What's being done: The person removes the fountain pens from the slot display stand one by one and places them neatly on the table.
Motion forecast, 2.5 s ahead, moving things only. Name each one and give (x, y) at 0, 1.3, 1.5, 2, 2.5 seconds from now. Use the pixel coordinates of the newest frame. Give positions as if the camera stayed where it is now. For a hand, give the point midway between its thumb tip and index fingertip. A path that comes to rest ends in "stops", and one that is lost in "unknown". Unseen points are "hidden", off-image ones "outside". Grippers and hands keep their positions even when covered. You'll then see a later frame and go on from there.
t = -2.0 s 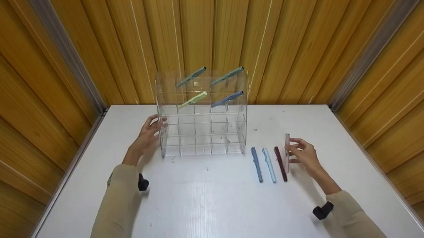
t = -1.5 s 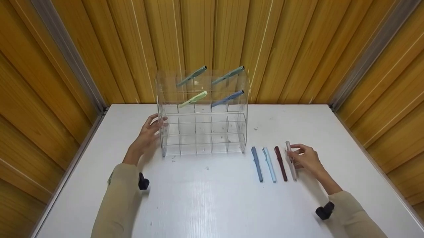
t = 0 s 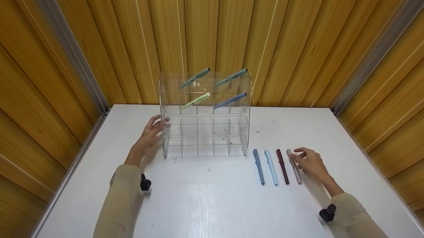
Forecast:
right hand: (296, 155) (263, 127) (259, 120) (251, 107) (244, 98)

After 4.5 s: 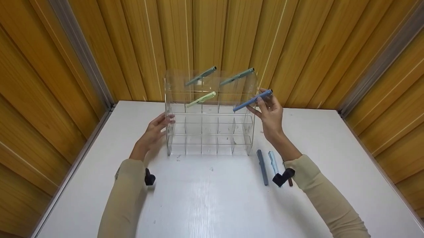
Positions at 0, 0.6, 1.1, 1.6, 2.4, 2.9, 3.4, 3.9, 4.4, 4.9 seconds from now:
blue fountain pen: (252, 100) (261, 109) (271, 118) (279, 125) (290, 133) (296, 141) (307, 146) (312, 154) (312, 160) (311, 166)
right hand: (262, 96) (271, 104) (280, 112) (289, 118) (298, 126) (303, 134) (312, 140) (315, 146) (315, 151) (312, 157)

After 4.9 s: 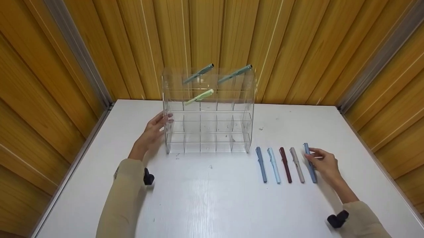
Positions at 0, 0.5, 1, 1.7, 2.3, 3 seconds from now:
right hand: (311, 154) (309, 158) (309, 159) (309, 158) (311, 154) (290, 142)

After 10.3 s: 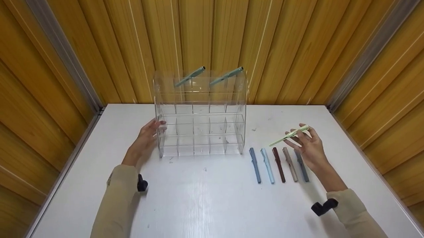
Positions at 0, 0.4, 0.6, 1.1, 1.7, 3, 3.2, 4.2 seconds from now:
pale green fountain pen: (289, 136) (296, 138) (300, 139) (306, 147) (314, 156) (313, 165) stops
right hand: (303, 131) (308, 134) (311, 135) (315, 140) (319, 146) (313, 156) (313, 156) (307, 143)

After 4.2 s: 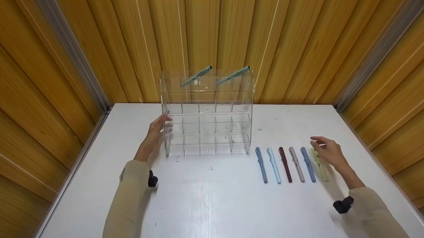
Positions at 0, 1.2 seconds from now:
right hand: (315, 143) (254, 77)

